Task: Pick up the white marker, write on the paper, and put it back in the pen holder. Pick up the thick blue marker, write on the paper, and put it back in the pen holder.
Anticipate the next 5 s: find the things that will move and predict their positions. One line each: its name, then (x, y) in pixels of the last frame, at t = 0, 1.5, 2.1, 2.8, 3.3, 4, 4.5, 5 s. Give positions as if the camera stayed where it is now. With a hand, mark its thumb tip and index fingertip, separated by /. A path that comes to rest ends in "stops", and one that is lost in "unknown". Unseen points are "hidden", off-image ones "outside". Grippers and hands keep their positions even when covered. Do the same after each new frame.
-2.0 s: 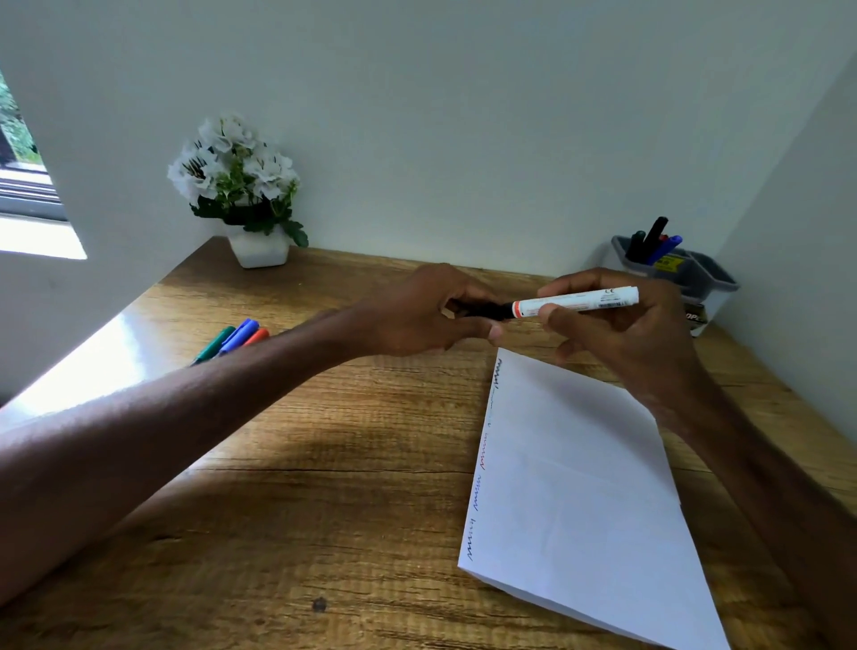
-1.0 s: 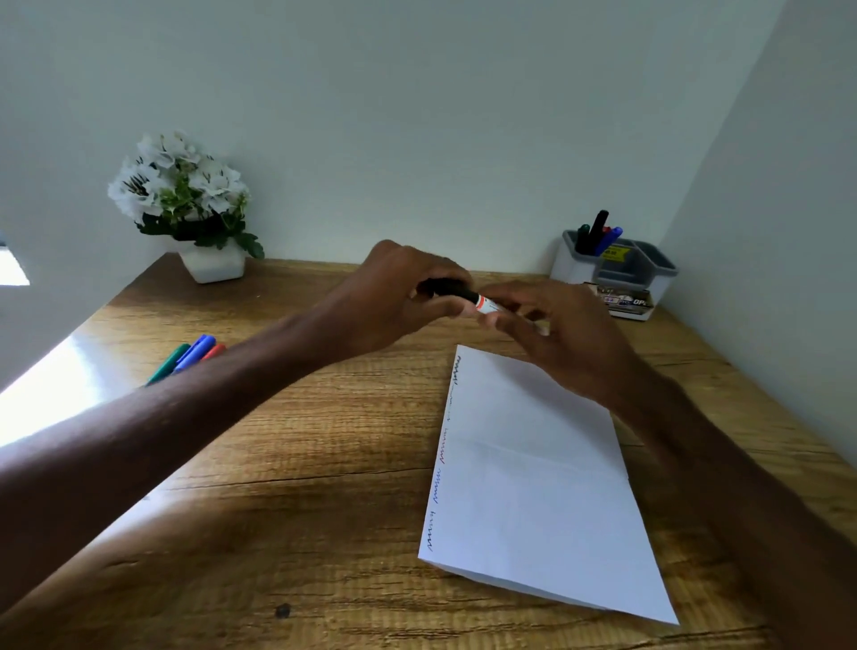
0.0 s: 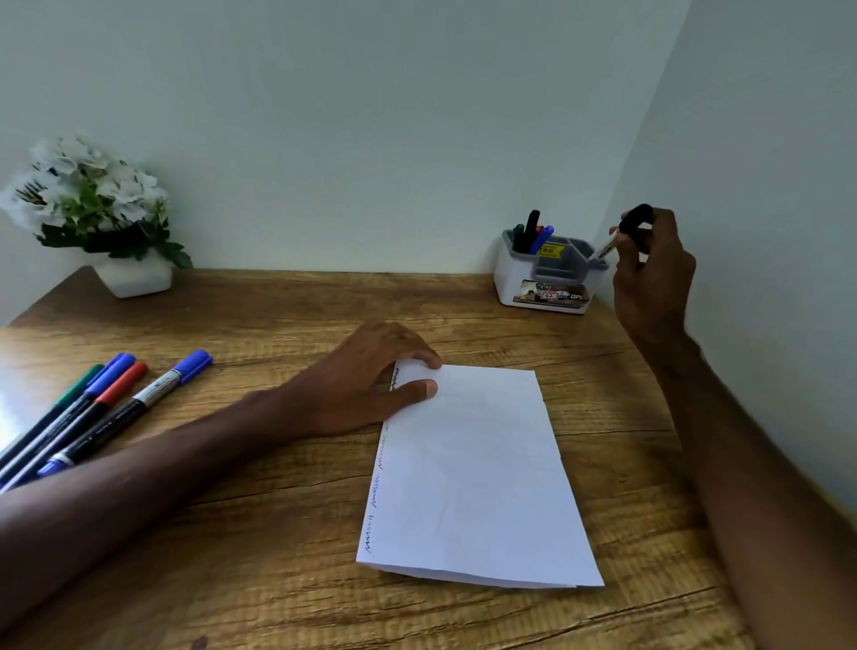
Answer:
white marker with black cap: (615, 241) (595, 253) stops
thick blue marker: (131, 411) (131, 411) (148, 403) (303, 368) (276, 379) (359, 380) (313, 372) (351, 386)
thick blue marker cap: (191, 366) (191, 366) (208, 371) (352, 348) (327, 286) (373, 375) (360, 364) (354, 367)
thin blue marker: (56, 426) (56, 426) (109, 383) (200, 405) (219, 394) (240, 380) stops
thin blue marker cap: (110, 374) (110, 374) (143, 368) hidden hidden (293, 344) stops
green marker with black barrel: (40, 426) (40, 426) (77, 389) (201, 390) (214, 383) (229, 374) stops
folded white paper: (473, 469) (465, 463) (444, 462) (462, 449) stops
left hand: (433, 384)/(440, 362) (364, 334)/(364, 325) (226, 381)/(195, 359) (347, 352)/(326, 350) (346, 304)/(357, 329) (371, 376)/(385, 368) (362, 367)/(368, 330) (368, 370)/(369, 340)
right hand: (624, 235)/(632, 216) (405, 396)/(395, 385) (391, 405)/(378, 389) (401, 402)/(385, 390) (386, 336)/(380, 355) (378, 387)/(376, 387) (372, 382)/(367, 357) (392, 379)/(390, 348)

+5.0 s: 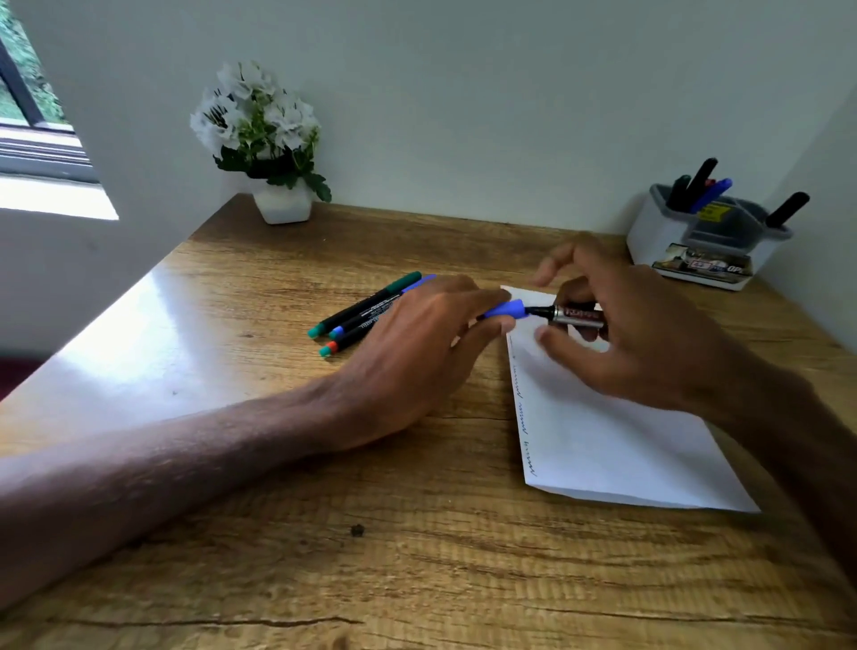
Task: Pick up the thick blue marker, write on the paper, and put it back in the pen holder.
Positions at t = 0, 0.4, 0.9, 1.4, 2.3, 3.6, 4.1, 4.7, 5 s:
thick blue marker: (583, 318) (656, 336) (675, 370) (632, 413) (621, 421) (624, 405) (672, 355) (640, 360) (632, 355)
thick blue marker cap: (505, 311) (506, 308) (513, 330) (509, 351) (510, 354) (509, 356) (514, 342) (526, 357) (523, 352)
left hand: (510, 318)/(509, 288) (521, 333)/(499, 336) (525, 398)/(517, 349) (521, 413)/(509, 364) (524, 408)/(510, 359) (520, 411)/(514, 365) (511, 346)/(518, 343) (530, 356)/(530, 344) (521, 351)/(521, 335)
right hand: (531, 330)/(533, 298) (628, 325)/(587, 282) (615, 353)/(583, 365) (571, 445)/(564, 437) (559, 455)/(558, 453) (554, 431)/(561, 434) (637, 350)/(595, 339) (593, 360)/(589, 346) (589, 360)/(576, 343)

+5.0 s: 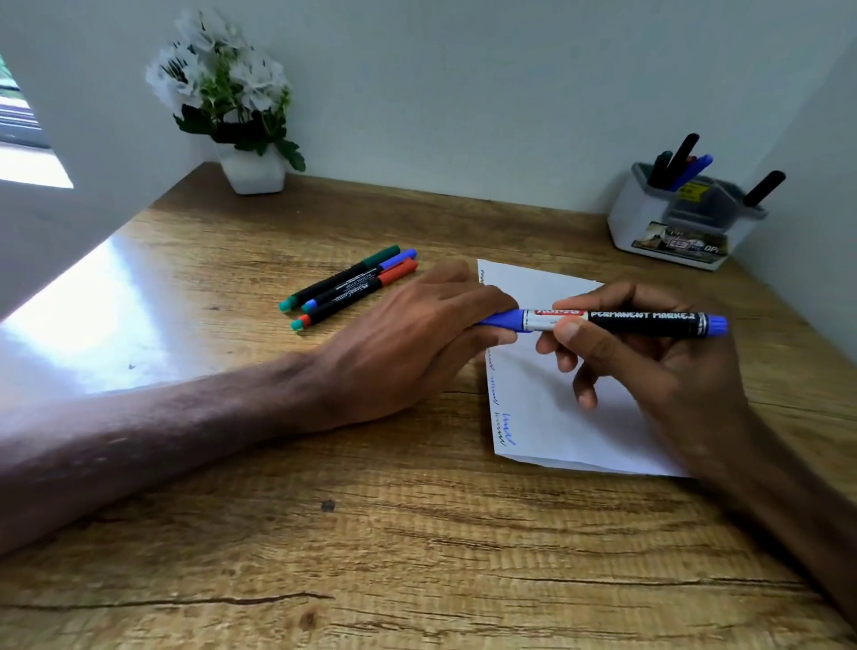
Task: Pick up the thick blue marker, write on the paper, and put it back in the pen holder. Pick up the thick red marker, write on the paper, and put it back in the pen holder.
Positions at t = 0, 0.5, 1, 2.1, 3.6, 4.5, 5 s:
thick blue marker: (612, 322) (591, 317) (632, 263) (829, 135) (769, 200) stops
thick blue marker cap: (502, 320) (500, 322) (550, 254) outside (784, 191) stops
red marker with black barrel: (354, 295) (354, 295) (354, 295) (354, 295) (354, 295) (414, 272) (399, 307)
red marker cap: (398, 271) (398, 271) (398, 271) (398, 271) (398, 271) (416, 274) (425, 258)
left hand: (501, 321)/(501, 307) (507, 329)/(506, 296) (595, 264)/(566, 260) (576, 267)/(585, 273) (579, 252)/(590, 250) (428, 261)/(403, 259) (447, 219)/(414, 274)
right hand: (568, 329)/(556, 312) (568, 325)/(551, 314) (655, 276)/(662, 248) outside (708, 189)/(676, 176) (529, 285)/(499, 299) (528, 280)/(498, 291)

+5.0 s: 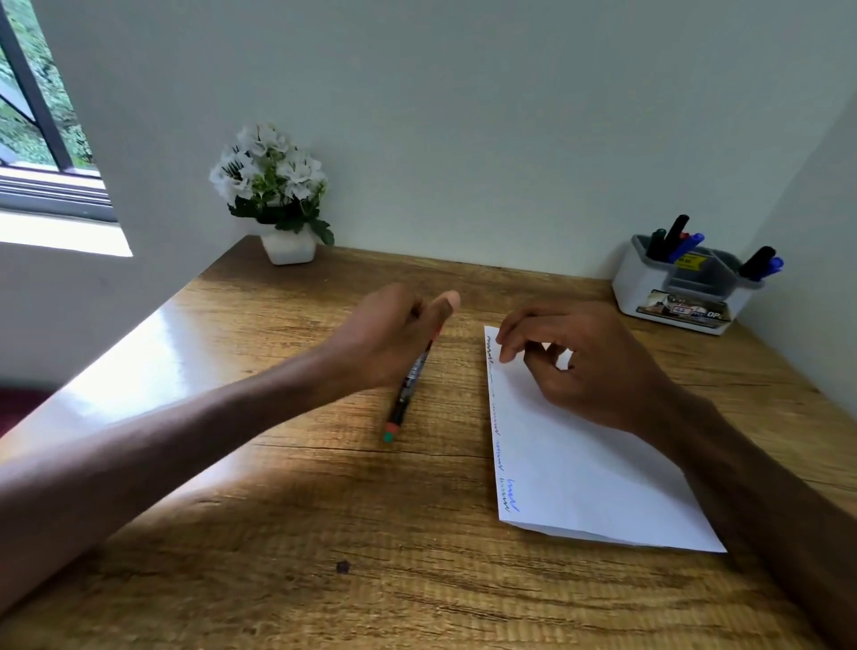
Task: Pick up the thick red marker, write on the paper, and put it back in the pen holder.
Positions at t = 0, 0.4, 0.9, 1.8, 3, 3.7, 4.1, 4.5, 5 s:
red marker with black barrel: (414, 374) (523, 362) (539, 344) (612, 366) (601, 412) (598, 411) (595, 407) (595, 404) (596, 398)
red marker cap: (438, 327) (467, 316) (479, 332) (469, 339) (482, 369) stops
left hand: (458, 295)/(428, 342) (476, 309)/(479, 329) (491, 333)/(480, 339) (496, 373)/(472, 363) (502, 433)/(496, 385) stops
right hand: (533, 349)/(505, 359) (498, 327)/(481, 353) (491, 341)/(472, 328) (558, 377)/(552, 378) (525, 456)/(519, 463) (522, 460)/(516, 466) (518, 451)/(515, 455) (516, 444)/(517, 450) (520, 436)/(522, 444)

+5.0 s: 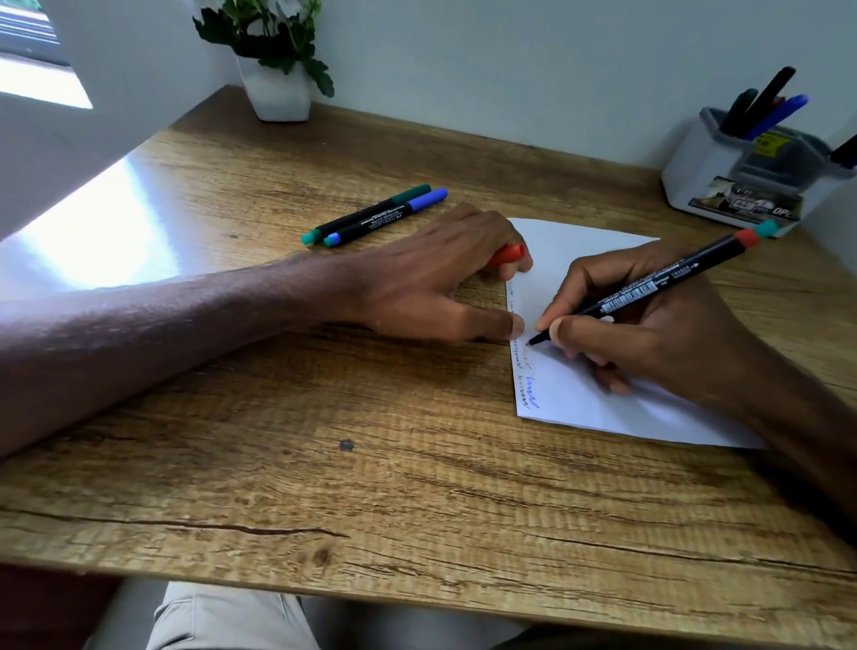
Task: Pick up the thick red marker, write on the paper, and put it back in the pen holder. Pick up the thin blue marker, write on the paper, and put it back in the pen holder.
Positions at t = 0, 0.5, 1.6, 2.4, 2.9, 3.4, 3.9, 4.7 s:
red marker with black barrel: (651, 284) (705, 242) (654, 256) (583, 224) (713, 172) outside (851, 129) (840, 137)
red marker cap: (508, 253) (508, 224) (550, 261) (527, 209) (693, 123) outside outside outside
left hand: (526, 321)/(524, 268) (510, 222)/(520, 232) (541, 256)/(550, 251) (554, 218)/(549, 185) (559, 246)/(566, 204) (548, 256)/(559, 220) (541, 257)/(560, 224) (495, 224)/(513, 200)
right hand: (549, 327)/(552, 334) (623, 244)/(592, 230) (574, 257)/(573, 243) (604, 225)/(600, 192) (705, 159)/(714, 111) outside outside (767, 96)/(753, 93)

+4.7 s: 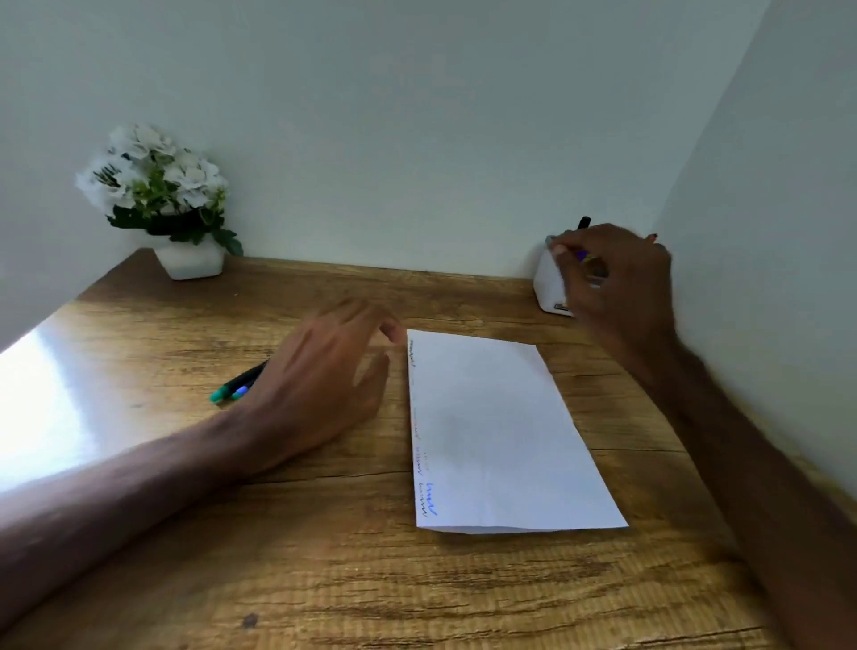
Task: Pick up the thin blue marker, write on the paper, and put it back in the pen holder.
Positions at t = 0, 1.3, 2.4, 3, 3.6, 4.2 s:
thin blue marker: (242, 391) (422, 329) (440, 348) (505, 348) (490, 383) (478, 391)
thin blue marker cap: hidden (447, 270) (391, 344) (370, 353) (392, 411) (394, 412)
left hand: (388, 357)/(400, 337) (404, 336)/(411, 348) (367, 360)/(391, 336) (405, 393)/(398, 365) (424, 500)/(431, 393) (425, 504)/(429, 395)
right hand: (565, 247)/(557, 243) (445, 290)/(420, 305) (427, 326)/(431, 361) (464, 356)/(454, 365) (440, 423)/(435, 414) (435, 434)/(427, 442)

